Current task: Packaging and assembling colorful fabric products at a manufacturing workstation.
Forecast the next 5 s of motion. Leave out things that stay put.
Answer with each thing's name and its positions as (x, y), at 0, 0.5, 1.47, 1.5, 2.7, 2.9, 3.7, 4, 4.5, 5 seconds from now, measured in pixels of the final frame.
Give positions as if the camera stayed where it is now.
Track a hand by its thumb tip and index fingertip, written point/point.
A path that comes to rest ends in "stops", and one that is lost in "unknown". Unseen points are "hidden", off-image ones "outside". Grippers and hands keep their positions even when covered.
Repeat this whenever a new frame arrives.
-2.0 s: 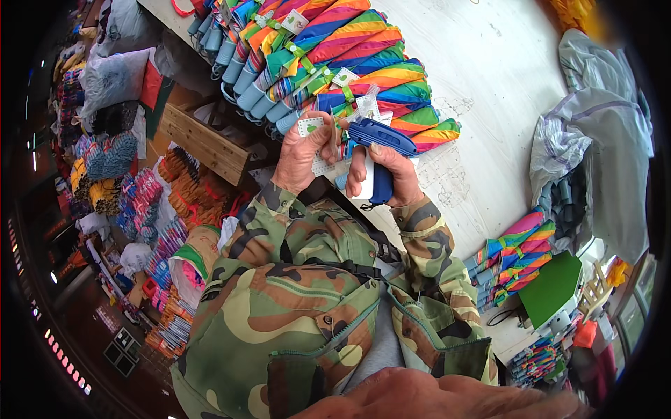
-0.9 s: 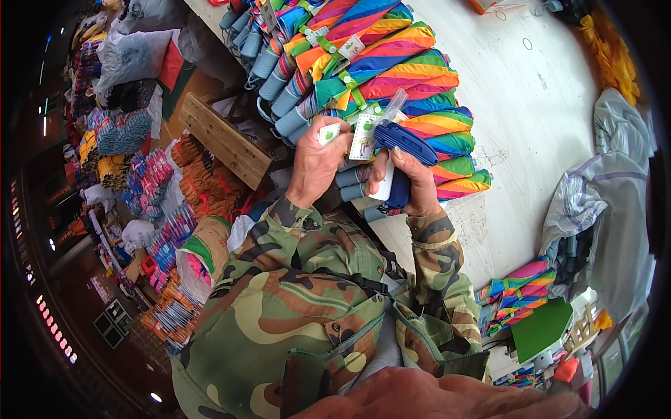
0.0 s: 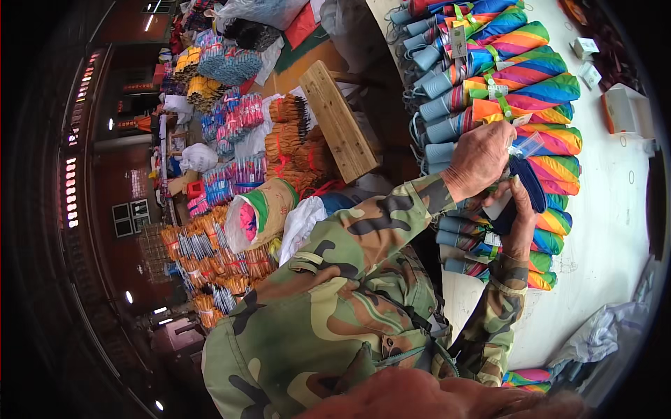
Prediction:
blue tagging gun: (524, 189) (524, 181) (524, 300) (522, 305) (480, 392) (481, 392) (493, 386) (491, 387) (519, 322) (500, 333)
stack of white paper tags: hidden hidden (492, 139) (487, 148) (491, 361) (488, 365) hidden hidden hidden hidden
folded rainbow umbrella: hidden hidden hidden hidden (519, 384) (519, 384) (524, 354) (521, 308) (509, 284) (512, 294)
folded rainbow umbrella: hidden hidden hidden hidden (515, 396) (515, 396) (523, 367) (525, 348) stops
folded rainbow umbrella: hidden hidden hidden hidden outside outside (504, 398) (495, 387) stops
white paper tag with green logo: hidden hidden hidden hidden (496, 397) (496, 400) (512, 398) (512, 400) (524, 339) (506, 345)
left hand: (505, 146)/(510, 135) (508, 149)/(510, 138) (502, 149)/(501, 143) (501, 160)/(500, 153) (489, 370)/(489, 362) (487, 373)/(487, 365) (502, 342)/(515, 321) (489, 301)/(502, 285) (475, 276)/(477, 260) (497, 279)/(505, 266)
right hand: (519, 178)/(500, 192) (515, 169)/(505, 178) (524, 288)/(506, 289) (519, 295)/(502, 295) (481, 390)/(483, 378) (483, 390)/(482, 380) (500, 379)/(506, 382) (497, 378)/(507, 380) (516, 318)/(519, 307) (499, 328)/(492, 321)

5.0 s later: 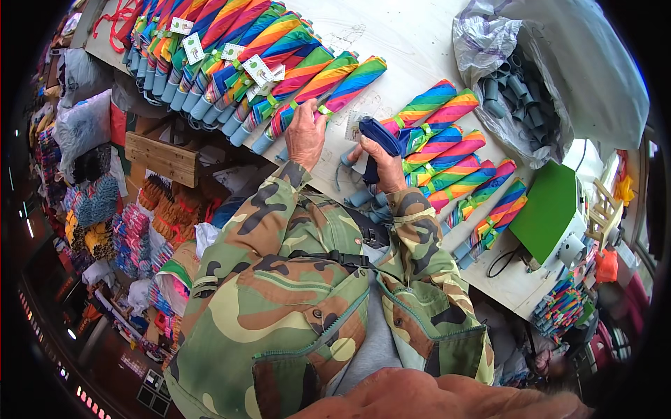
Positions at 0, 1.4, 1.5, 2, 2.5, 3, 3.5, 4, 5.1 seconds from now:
blue tagging gun: (379, 142) (382, 148) (386, 153) (408, 172) (394, 169) (391, 166) (415, 162) (409, 163) (384, 142)
stack of white paper tags: hidden hidden hidden (331, 157) (347, 151) (348, 153) (333, 116) (320, 128) (325, 108)
folded rainbow umbrella: (333, 103) (328, 100) (326, 99) (314, 96) stops
folded rainbow umbrella: (404, 118) (404, 118) (404, 118) (404, 118) (404, 118) (404, 118) (382, 109) (362, 112) (364, 100)
white paper tag with green logo: (354, 126) (318, 116) (317, 114) (308, 106) stops
white paper tag with green logo: hidden hidden hidden hidden (363, 142) (367, 144) (399, 140) (393, 142) (362, 125)
left hand: (325, 116)/(313, 100) (306, 107)/(302, 100) (301, 108)/(297, 100) (339, 150)/(343, 136) (363, 153)/(359, 147) (367, 158)/(361, 152) (349, 118)/(344, 108) (332, 137)/(327, 125) (344, 114)/(334, 100)
right hand: (366, 138)/(359, 144) (366, 144)/(363, 147) (371, 150)/(367, 151) (396, 165)/(387, 173) (383, 166)/(374, 165) (381, 164)/(370, 164) (407, 155)/(395, 170) (401, 155)/(390, 171) (371, 136)/(364, 140)

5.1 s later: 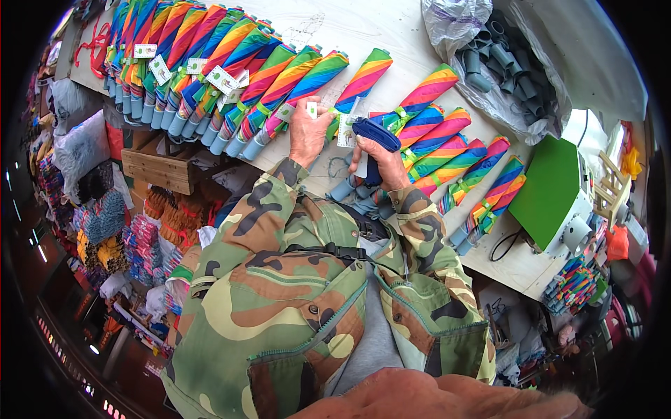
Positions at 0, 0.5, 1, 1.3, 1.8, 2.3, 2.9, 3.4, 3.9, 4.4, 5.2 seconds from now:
blue tagging gun: (375, 140) (365, 135) (377, 151) (379, 157) (380, 159) (377, 163) (394, 158) (424, 151) (418, 139) (414, 134) (405, 135)
stack of white paper tags: (311, 110) (318, 113) (305, 112) (293, 110) (305, 152) (324, 150) (335, 141) hidden hidden hidden (366, 105)
folded rainbow umbrella: (350, 97) (351, 96) (335, 98) (324, 97) stops
folded rainbow umbrella: (407, 109) (407, 109) (407, 109) (407, 109) (407, 109) (407, 109) (407, 109) (407, 109) (406, 97) (402, 93) (396, 98)
white paper tag with green logo: (348, 130) (338, 130) (333, 124) (325, 118) (322, 113) stops
white paper tag with green logo: hidden hidden hidden hidden hidden (335, 137) (362, 142) (399, 131) (394, 123) (390, 124) (383, 126)
left hand: (331, 113)/(319, 99) (330, 111)/(326, 103) (318, 111)/(311, 102) (302, 107)/(296, 99) (308, 134)/(317, 122) (339, 144)/(340, 140) (354, 140)/(354, 141) (385, 123)/(375, 99) (388, 106)/(387, 90) (389, 108)/(386, 97) (378, 111)/(374, 101)
right hand: (361, 137)/(355, 140) (351, 134)/(346, 137) (359, 147)/(359, 153) (363, 151)/(362, 163) (364, 154)/(361, 168) (363, 162)/(352, 159) (384, 154)/(373, 169) (415, 145)/(404, 159) (405, 132)/(399, 142) (398, 128)/(396, 135) (390, 132)/(387, 130)

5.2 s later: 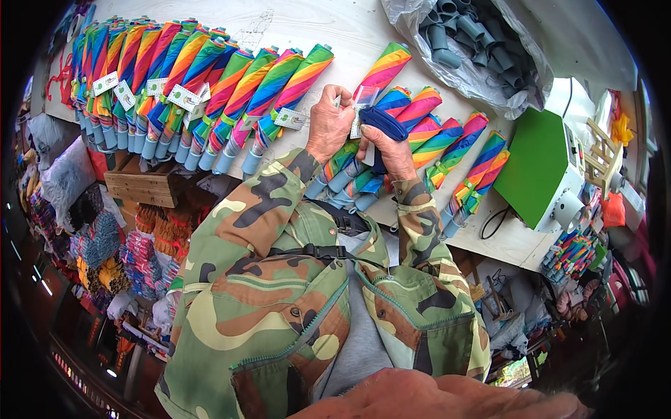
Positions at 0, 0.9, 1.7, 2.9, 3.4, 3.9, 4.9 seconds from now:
blue tagging gun: (382, 128) (374, 129) (384, 151) (376, 171) (368, 170) (391, 162) (364, 161)
stack of white paper tags: (338, 101) (332, 99) hidden (320, 165) (326, 157) hidden hidden
folded rainbow umbrella: (367, 92) (364, 89) (212, 93) stops
folded rainbow umbrella: (364, 136) (364, 136) (364, 136) (364, 136) (364, 136) (351, 132) (347, 126)
white paper tag with green logo: (358, 122) hidden hidden (224, 103) stops
white paper tag with green logo: hidden hidden hidden (323, 153) (337, 147) (363, 145) (338, 151)
left hand: (351, 105)/(345, 96) (347, 105)/(341, 97) (206, 104)/(201, 101) (330, 158)/(331, 153) (340, 159)/(336, 154) (329, 165)/(316, 146) (318, 131)/(315, 115)
right hand: (365, 126)/(363, 124) (353, 128)/(360, 113) (367, 149)/(364, 148) (364, 169)/(354, 171) (356, 169)/(344, 164) (380, 157)/(371, 161) (350, 160)/(344, 160)

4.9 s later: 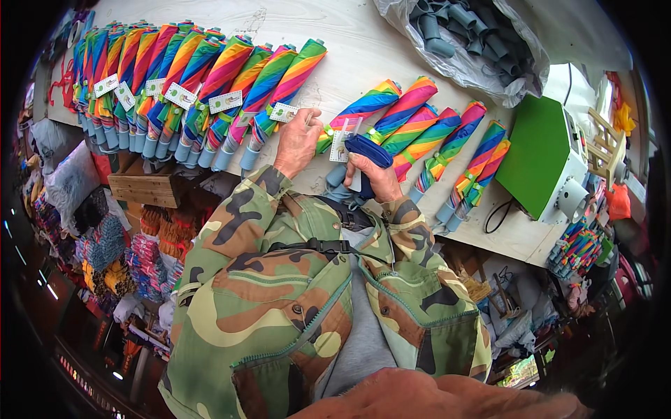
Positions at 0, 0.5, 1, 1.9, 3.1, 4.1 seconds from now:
stack of white paper tags: hidden hidden hidden hidden (178, 105) (303, 148)
folded rainbow umbrella: (348, 119) (345, 119) (344, 113) (344, 108) (152, 81) (152, 81)
white paper tag with green logo: (341, 147) (331, 146) hidden hidden (173, 103) (176, 103)
left hand: (320, 127)/(317, 111) (319, 130)/(319, 115) (327, 132)/(320, 122) (341, 131)/(331, 105) (218, 115)/(202, 108) (317, 140)/(321, 140)

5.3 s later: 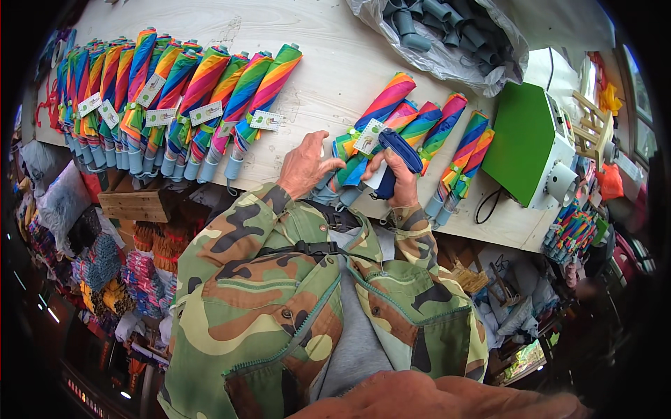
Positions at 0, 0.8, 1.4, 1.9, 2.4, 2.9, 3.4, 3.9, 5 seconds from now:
blue tagging gun: (398, 156) (362, 157) (346, 155) (352, 153) (346, 156) (339, 155) (358, 165) (381, 166) (354, 135)
stack of white paper tags: hidden (293, 130) hidden hidden (293, 132) (296, 133) (277, 135) (151, 131) (284, 153)
folded rainbow umbrella: (365, 126) (328, 119) (332, 119) (332, 118) (326, 117) (329, 117) (300, 114) (165, 101) (165, 103)
folded rainbow umbrella: (375, 145) (375, 145) (375, 145) (375, 145) (375, 145) (375, 145) (375, 145) (343, 172) (313, 123)
white paper tag with green logo: (370, 136) (333, 145) (318, 146) hidden hidden hidden (299, 137) (186, 113) (180, 114)
left hand: (341, 163)/(325, 136) (309, 132)/(291, 109) (308, 128)/(304, 114) (315, 128)/(307, 120) (308, 130)/(300, 124) (310, 133)/(303, 127) (287, 130)/(278, 126) (159, 122)/(153, 121) (292, 147)/(290, 141)
right hand: (389, 151)/(376, 163) (350, 156)/(342, 154) (332, 155)/(328, 152) (334, 152)/(334, 150) (334, 156)/(332, 162) (323, 151)/(320, 149) (344, 162)/(341, 152) (362, 164)/(365, 154) (334, 137)/(330, 137)

